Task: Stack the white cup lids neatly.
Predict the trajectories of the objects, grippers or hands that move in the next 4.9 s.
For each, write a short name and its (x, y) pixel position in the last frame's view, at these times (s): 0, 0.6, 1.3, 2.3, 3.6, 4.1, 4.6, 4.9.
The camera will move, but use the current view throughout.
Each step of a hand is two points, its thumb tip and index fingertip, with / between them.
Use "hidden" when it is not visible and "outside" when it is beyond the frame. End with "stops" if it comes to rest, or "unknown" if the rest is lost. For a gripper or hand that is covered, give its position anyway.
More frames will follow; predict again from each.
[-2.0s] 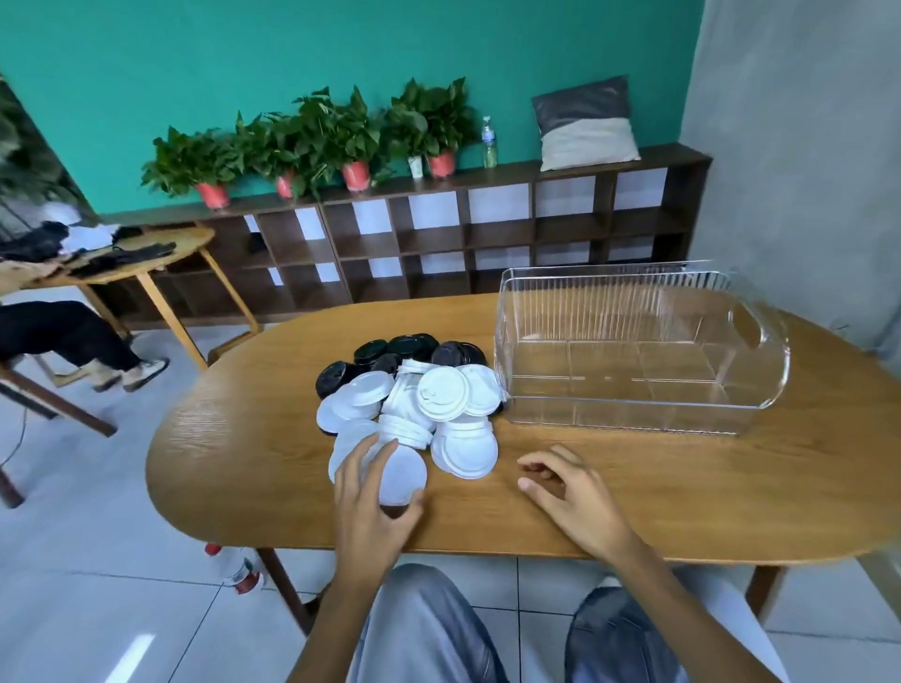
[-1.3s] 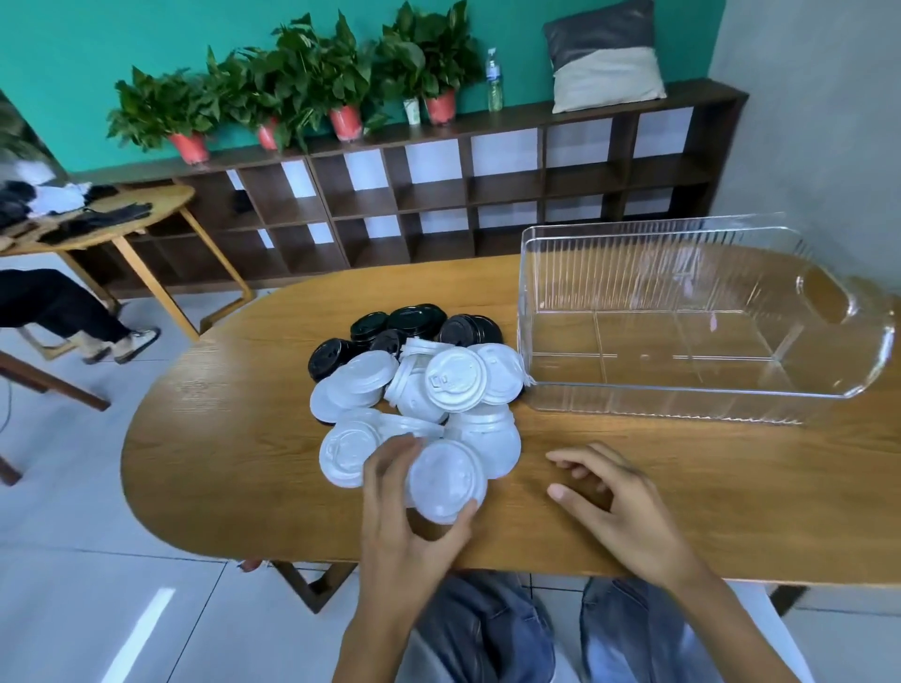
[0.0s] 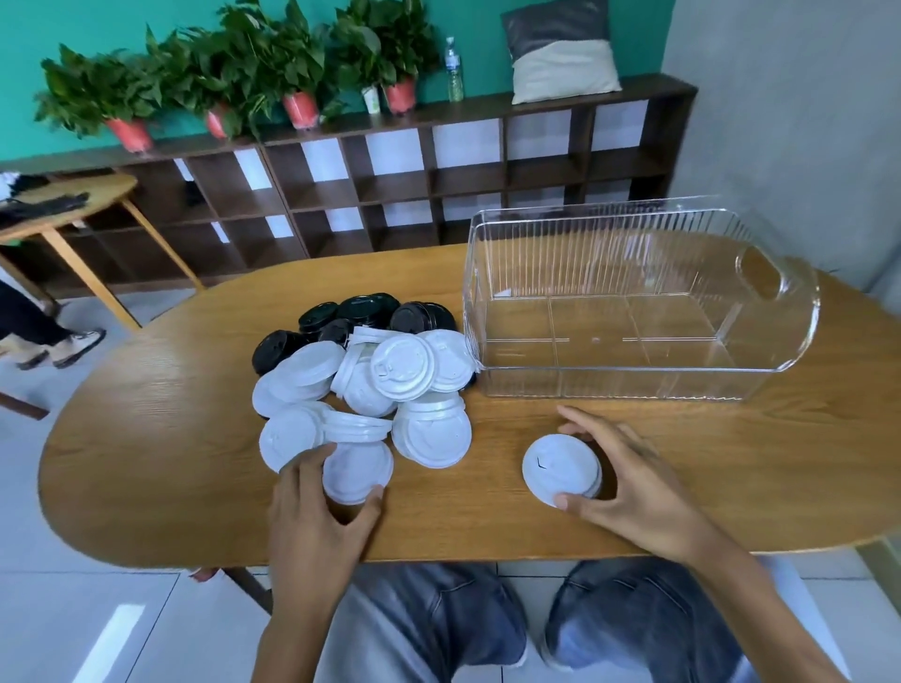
white cup lid: (356, 472) (397, 481) (560, 457) (564, 460) (560, 467) stops
white cup lid: (356, 427) (356, 427) (356, 427) (356, 427) (362, 452) (369, 447) (366, 455) (360, 451)
left hand: (380, 494)/(334, 458) (415, 517)/(374, 462) (579, 496)/(539, 416) (577, 502)/(537, 407) (387, 477)/(355, 422) (386, 467)/(361, 419) (389, 465)/(354, 415) (395, 463)/(342, 410)
right hand: (552, 504)/(559, 406) (553, 500)/(561, 406) (601, 479)/(569, 410) (562, 487)/(562, 406) (559, 494)/(563, 419) (565, 482)/(564, 422) (569, 478)/(564, 423) (570, 474)/(564, 422)

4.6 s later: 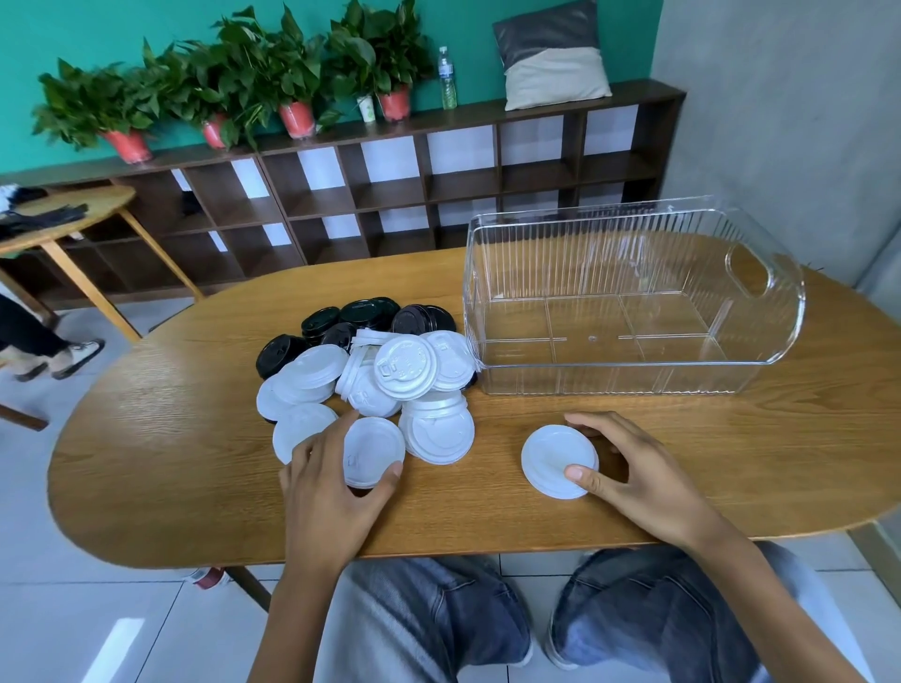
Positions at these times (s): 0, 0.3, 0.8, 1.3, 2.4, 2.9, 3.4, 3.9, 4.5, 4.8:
white cup lid: (373, 452) (367, 448) (364, 448) (478, 452) (573, 415) (565, 442) (565, 452) stops
left hand: (394, 462)/(359, 415) (400, 460)/(347, 410) (393, 465)/(341, 413) (507, 480)/(457, 407) (535, 440)/(540, 412) (551, 461)/(534, 403) (552, 479)/(533, 392) (558, 478)/(547, 397) (385, 482)/(354, 424) (388, 486)/(359, 423)
right hand: (569, 470)/(564, 418) (571, 466)/(564, 418) (573, 465)/(564, 417) (572, 461)/(563, 417) (617, 423)/(599, 398) (591, 458)/(584, 419) (587, 475)/(580, 427) (575, 482)/(576, 430) (577, 483)/(578, 417) (578, 481)/(579, 417)

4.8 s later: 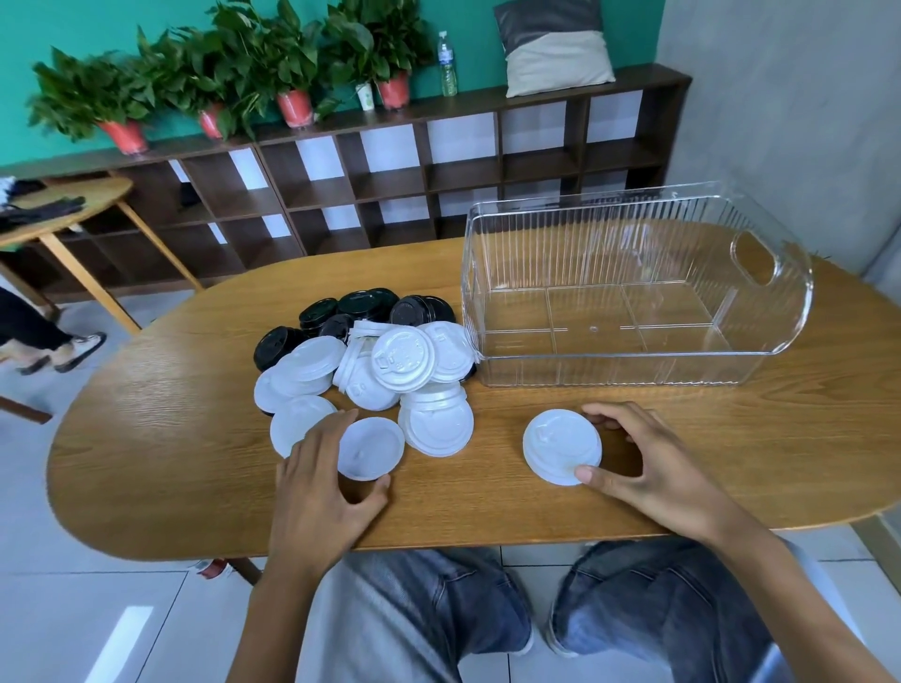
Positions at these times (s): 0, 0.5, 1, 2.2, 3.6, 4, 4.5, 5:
white cup lid: (370, 448) (358, 446) (379, 472) (561, 443) stops
left hand: (386, 479)/(357, 416) (341, 447)/(345, 411) (383, 477)/(358, 415) (562, 483)/(547, 389) (564, 491)/(550, 398) (561, 488)/(544, 395) (522, 473)/(516, 413) (450, 443)/(411, 391)
right hand: (578, 473)/(579, 409) (578, 472)/(580, 407) (578, 473)/(577, 409) (599, 448)/(583, 406) (587, 457)/(575, 419) (575, 468)/(571, 410) stops

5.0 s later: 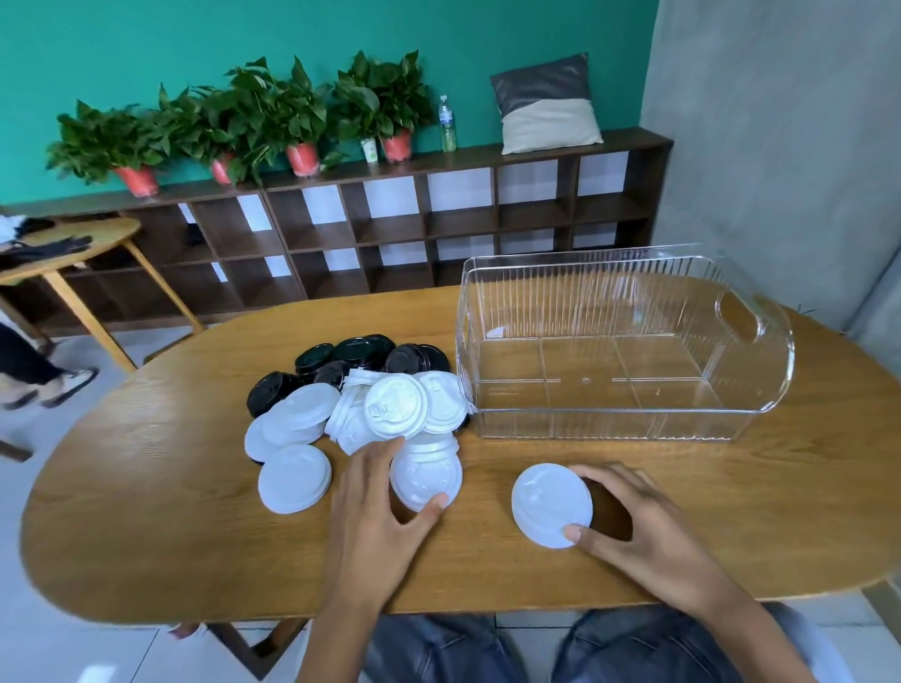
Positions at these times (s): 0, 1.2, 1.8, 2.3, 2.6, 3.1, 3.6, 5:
white cup lid: (396, 406) (418, 411) (542, 495) (555, 495) (554, 494) (553, 496) (558, 502) (558, 502)
white cup lid: (442, 400) (442, 400) (442, 400) (442, 400) (442, 400) (442, 400) (437, 404) (512, 474)
left hand: (443, 498)/(404, 443) (433, 439)/(393, 382) (562, 525)/(523, 461) (563, 532)/(521, 453) (564, 529)/(519, 450) (563, 529)/(519, 449) (423, 437)/(405, 380) (537, 503)/(488, 441)
right hand: (566, 530)/(567, 473) (568, 532)/(566, 472) (594, 492)/(576, 457) (590, 501)/(572, 470) (587, 499)/(570, 463) (584, 504)/(567, 465) (573, 522)/(564, 461) (571, 519)/(565, 469)

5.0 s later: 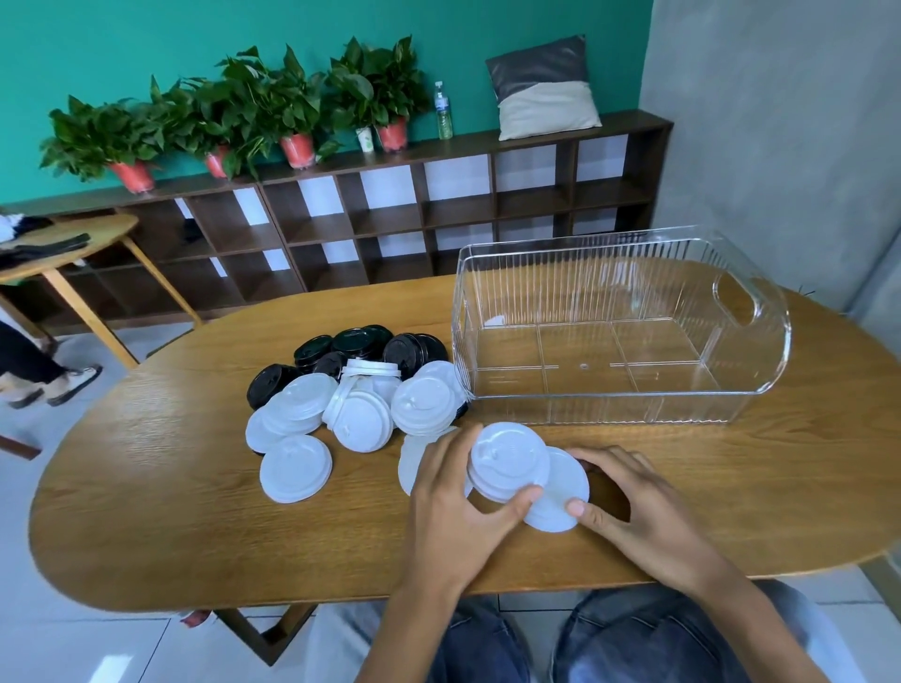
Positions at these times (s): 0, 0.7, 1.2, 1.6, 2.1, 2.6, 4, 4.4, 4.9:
white cup lid: (508, 459) (553, 483) stops
white cup lid: (418, 462) (418, 462) (418, 462) (418, 462) (418, 462) (418, 462) (431, 471) (434, 474) (429, 463)
left hand: (533, 487)/(484, 427) (569, 525)/(521, 442) (565, 511)/(525, 451) (563, 511)/(525, 450) (539, 489)/(506, 435) (439, 455)/(409, 432) (450, 485)/(422, 447) (455, 495)/(426, 439) (449, 491)/(411, 428)
right hand: (567, 502)/(562, 454) (587, 475)/(566, 457) (586, 467)/(564, 443) (584, 468)/(562, 449) (585, 479)/(565, 443) (567, 512)/(565, 444) stops

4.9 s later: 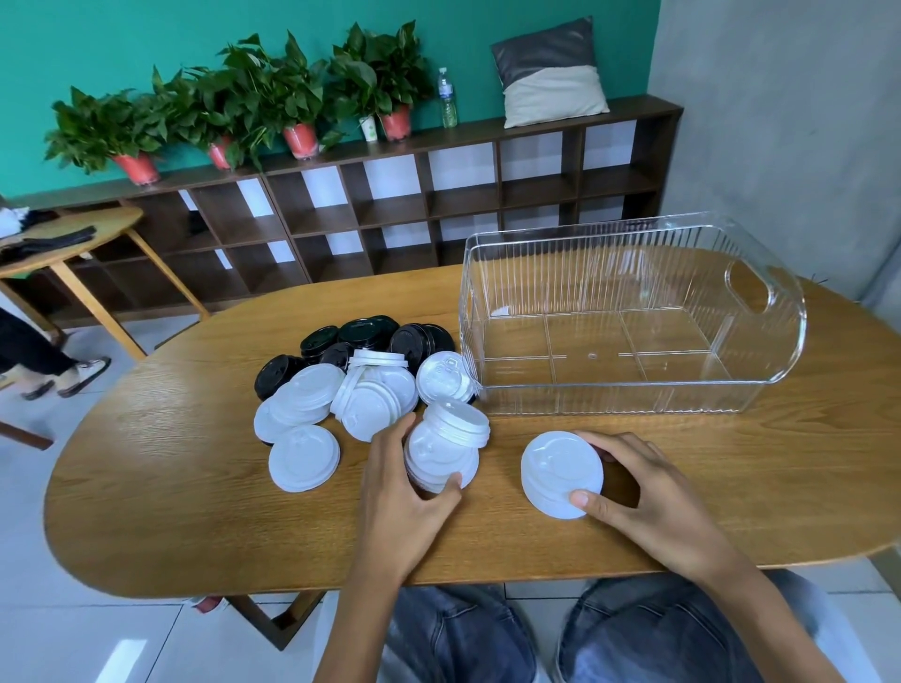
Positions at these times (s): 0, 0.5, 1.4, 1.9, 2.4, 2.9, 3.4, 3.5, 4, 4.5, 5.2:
white cup lid: (439, 452) (413, 434) (436, 437) (559, 457) stops
nested white cup lids: (458, 421) (458, 421) (458, 421) (458, 421) (458, 421) (458, 421) (458, 421) (458, 421) (456, 433) (454, 425) (435, 419)
left hand: (457, 480)/(419, 418) (429, 465)/(386, 418) (453, 463)/(412, 420) (573, 497)/(524, 421) (573, 501)/(523, 422) (572, 499)/(532, 430) (574, 499)/(535, 428) (575, 497)/(531, 423) (469, 459)/(435, 402) (468, 458)/(437, 419) (457, 453)/(422, 418)
right hand: (576, 497)/(574, 436) (576, 498)/(574, 434) (576, 501)/(573, 437) (602, 456)/(581, 429) (597, 471)/(579, 433) (596, 474)/(578, 438) (594, 477)/(581, 448) (597, 475)/(579, 444) (596, 469)/(582, 431) (591, 472)/(580, 432) (589, 474)/(579, 436)

